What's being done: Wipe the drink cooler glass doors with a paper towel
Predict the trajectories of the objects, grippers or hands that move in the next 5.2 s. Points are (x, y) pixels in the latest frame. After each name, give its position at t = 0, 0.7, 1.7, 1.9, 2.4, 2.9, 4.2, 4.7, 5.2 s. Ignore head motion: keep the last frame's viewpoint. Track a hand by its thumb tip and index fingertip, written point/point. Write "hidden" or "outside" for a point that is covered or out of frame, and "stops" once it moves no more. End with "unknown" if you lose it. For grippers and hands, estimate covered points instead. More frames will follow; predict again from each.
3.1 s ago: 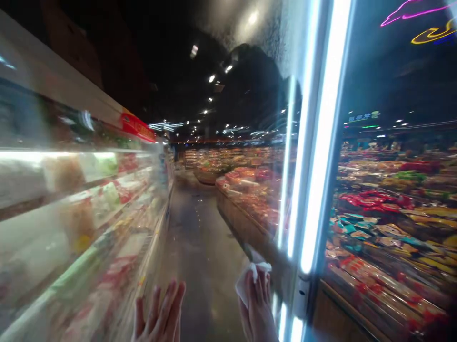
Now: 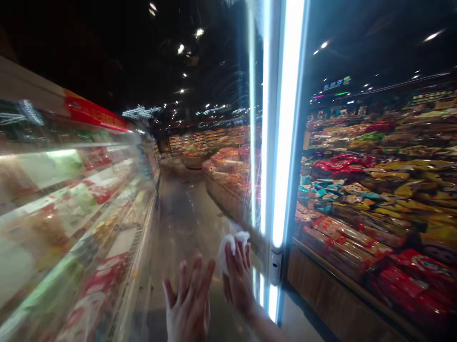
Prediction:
white paper towel: (233, 249) (253, 233) (56, 333) (52, 327) (68, 338) (160, 255) (206, 298) (121, 337) outside
left hand: (204, 286)/(212, 266) (211, 266)/(221, 243) outside outside outside (103, 322)/(98, 298) (174, 330)/(181, 309) outside outside
right hand: (228, 269)/(229, 249) (238, 254)/(242, 238) outside outside outside (163, 283)/(144, 272) (201, 303)/(194, 293) outside outside

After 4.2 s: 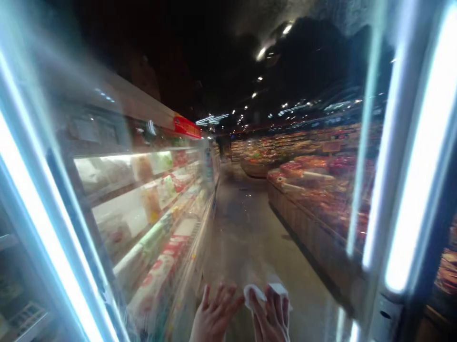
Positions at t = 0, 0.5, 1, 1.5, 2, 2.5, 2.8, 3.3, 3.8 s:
white paper towel: (266, 295) (197, 281) (170, 277) (168, 287) (229, 259) (290, 263) (316, 242) (336, 148) (275, 188)
left hand: (233, 302)/(243, 288) (174, 294)/(173, 278) (159, 293)/(151, 278) (164, 301)/(152, 288) (197, 281)/(193, 267) (249, 277)/(260, 267) (265, 261)/(273, 242) (268, 189)/(278, 161) (218, 225)/(223, 205)
right hand: (259, 298)/(255, 283) (195, 290)/(178, 272) (169, 286)/(153, 269) (164, 296)/(155, 281) (227, 273)/(218, 254) (287, 276)/(283, 259) (302, 259)/(311, 241) (311, 170)/(336, 136) (260, 209)/(266, 187)

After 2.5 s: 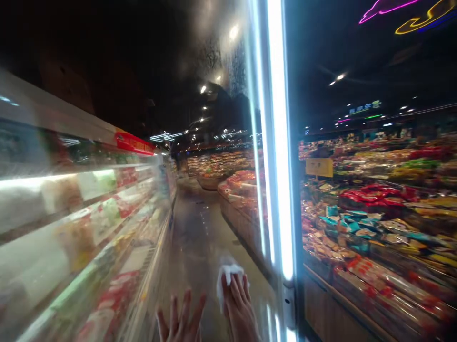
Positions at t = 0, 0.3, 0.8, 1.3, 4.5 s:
white paper towel: (231, 279) (247, 253) (245, 175) (208, 210) (194, 228)
left hand: (197, 310)/(205, 295) (210, 285)/(214, 264) (203, 212)/(208, 187) (158, 260)/(161, 237) unknown
right hand: (230, 294)/(224, 278) (240, 272)/(242, 253) (233, 192)/(243, 167) (199, 233)/(200, 211) (189, 249)/(180, 228)

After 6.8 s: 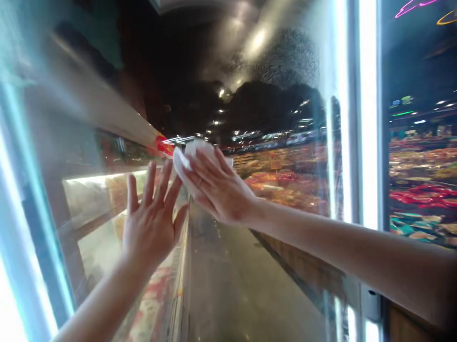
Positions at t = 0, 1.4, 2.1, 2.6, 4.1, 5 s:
white paper towel: (199, 160) (196, 250) (276, 222) (320, 135) (279, 171) (176, 99)
left hand: (187, 208)/(182, 174) (180, 290)/(172, 264) (236, 249)/(235, 223) (277, 178)/(278, 149) (262, 198)/(267, 170) (158, 144)/(150, 111)
right hand: (194, 195)/(180, 165) (190, 274)/(174, 250) (263, 236)/(263, 211) (302, 162)/(312, 135) (269, 189)/(271, 163) (174, 133)/(159, 102)

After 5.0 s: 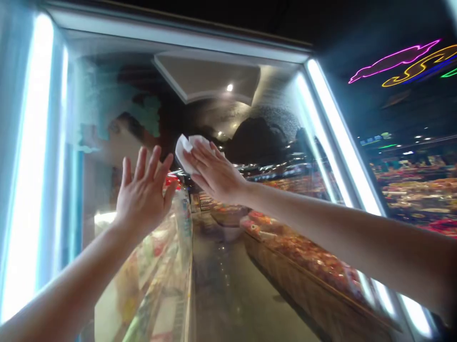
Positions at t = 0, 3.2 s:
white paper towel: (194, 152) (359, 317)
left hand: (178, 188)/(173, 161) outside/(315, 315)
right hand: (191, 178)/(180, 154) (339, 330)/(345, 306)

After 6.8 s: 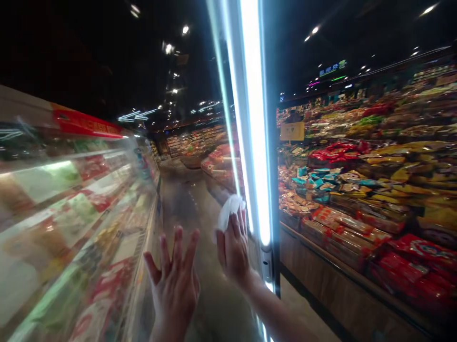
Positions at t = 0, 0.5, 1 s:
white paper towel: (231, 213) (237, 199) (216, 245)
left hand: (193, 265)/(196, 240) (199, 258)/(204, 237) (171, 282)/(167, 264)
right hand: (222, 237)/(228, 217) (222, 220)/(236, 199) (203, 263)/(207, 248)

